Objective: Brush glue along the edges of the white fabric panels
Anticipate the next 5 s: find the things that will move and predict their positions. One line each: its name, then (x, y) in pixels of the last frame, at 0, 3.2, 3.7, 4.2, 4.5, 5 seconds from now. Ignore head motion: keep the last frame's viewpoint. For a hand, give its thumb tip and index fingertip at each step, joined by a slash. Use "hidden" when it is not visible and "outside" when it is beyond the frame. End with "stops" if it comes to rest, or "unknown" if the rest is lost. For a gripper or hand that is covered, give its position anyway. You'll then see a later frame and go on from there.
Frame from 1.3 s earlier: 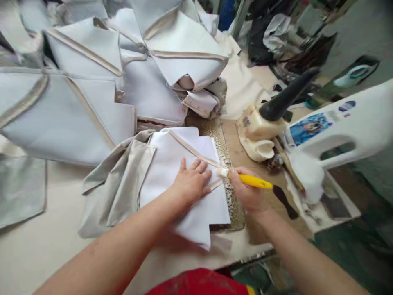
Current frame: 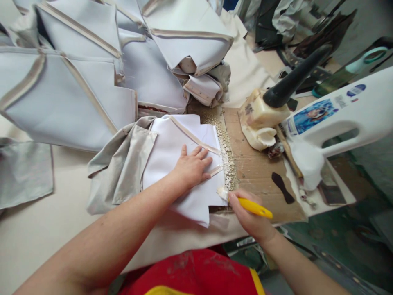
yellow-handled glue brush: (247, 205) hidden hidden (246, 197) (229, 205) (221, 187)
white fabric bag panel with beige seams: (166, 168) outside (36, 138) stops
white fabric bag panel with beige seams: (64, 101) (64, 101) (66, 121) hidden (164, 181) (179, 170)
left hand: (210, 175)/(212, 160) outside (17, 107)/(7, 106) outside (155, 112)/(157, 112) (200, 123)/(203, 109)

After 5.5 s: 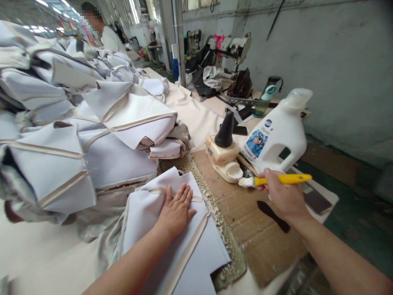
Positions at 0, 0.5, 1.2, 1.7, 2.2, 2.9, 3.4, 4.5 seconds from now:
yellow-handled glue brush: (278, 179) (252, 162) (267, 186) (267, 183) (267, 177) (198, 164) (198, 167) (211, 189)
white fabric bag panel with beige seams: (172, 238) (172, 234) (173, 236) (174, 235) (176, 239) (180, 236) (182, 238) (184, 246)
right hand: (265, 171)/(258, 178) (242, 163)/(242, 167) (251, 185)/(251, 186) (251, 181)/(248, 178) (250, 177)/(251, 181) (192, 165)/(194, 173) (191, 171)/(194, 178) (201, 189)/(206, 197)

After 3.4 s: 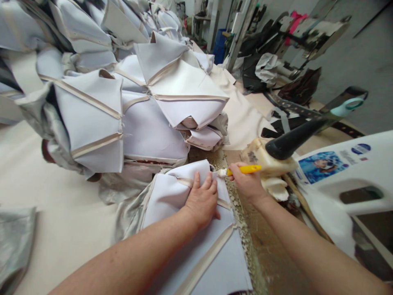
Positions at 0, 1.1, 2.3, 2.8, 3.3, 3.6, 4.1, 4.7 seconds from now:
yellow-handled glue brush: (241, 170) (253, 202) (257, 200) (276, 249) (269, 241) (272, 240) (282, 276) outside
white fabric bag panel with beige seams: (190, 231) (188, 240) (188, 243) (186, 240) (184, 238) (184, 235) (183, 233) (183, 231)
left hand: (223, 216)/(219, 190) (223, 216)/(219, 191) (224, 217)/(219, 191) (226, 219)/(226, 205) (220, 262)/(227, 241) stops
right hand: (231, 171)/(231, 179) (239, 195)/(242, 207) (242, 193)/(242, 203) (254, 235)/(258, 251) (255, 233)/(253, 242) (254, 229)/(253, 240) (260, 255)/(260, 271) outside

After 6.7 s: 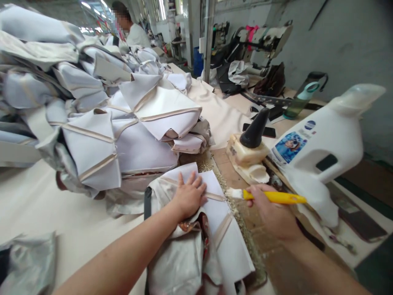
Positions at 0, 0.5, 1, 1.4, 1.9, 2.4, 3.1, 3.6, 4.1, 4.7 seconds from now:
yellow-handled glue brush: (267, 196) (222, 165) (221, 165) (234, 189) (241, 204) (224, 167) (241, 204) (250, 212) (257, 217) (279, 273)
white fabric bag panel with beige seams: (198, 229) (191, 219) (188, 219) (189, 222) (188, 223) (187, 222) (187, 230) (186, 226) (189, 230) (189, 230)
left hand: (208, 200)/(209, 187) (209, 201)/(212, 194) (212, 210)/(212, 208) (210, 210)/(210, 208) (210, 210)/(210, 208) (210, 208)/(210, 208) (210, 210)/(210, 209) (231, 270)/(226, 253) (230, 272)/(229, 247) (229, 271)/(228, 248)
right hand: (252, 189)/(249, 196) (216, 164)/(218, 173) (214, 163)/(217, 172) (224, 185)/(231, 197) (230, 199)/(234, 209) (216, 164)/(218, 173) (229, 201)/(237, 215) (238, 206)/(242, 220) (240, 209)/(242, 220) (257, 251)/(263, 273)

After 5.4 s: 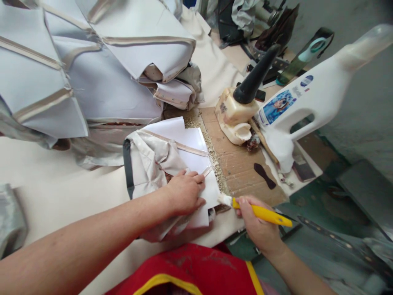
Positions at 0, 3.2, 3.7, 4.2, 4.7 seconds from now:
yellow-handled glue brush: (255, 211) hidden (207, 198) (199, 205) (205, 185)
white fabric bag panel with beige seams: (172, 176) outside stops
white fabric bag panel with beige seams: (31, 72) outside (149, 183) (155, 197) (159, 179)

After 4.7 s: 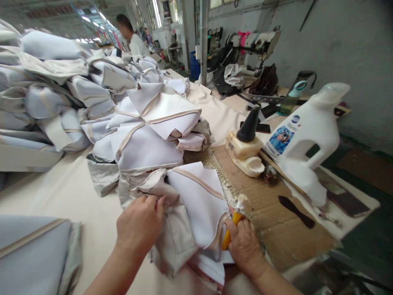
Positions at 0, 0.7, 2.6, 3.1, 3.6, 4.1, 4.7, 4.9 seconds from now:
yellow-handled glue brush: (233, 224) (276, 159) (288, 176) (228, 161) (226, 164) (233, 177) (238, 191) (244, 207)
white fabric bag panel with beige seams: (187, 217) (196, 212) (194, 217) stops
left hand: (165, 199)/(159, 207) (208, 197)/(207, 187) (213, 193)/(213, 185) (211, 192)/(210, 185) stops
right hand: (235, 230)/(225, 220) (266, 157)/(265, 161) (272, 170)/(272, 174) (218, 159)/(219, 166) (218, 163)/(219, 170) (224, 177)/(226, 185) (228, 188)/(231, 197) (232, 202)/(237, 214)

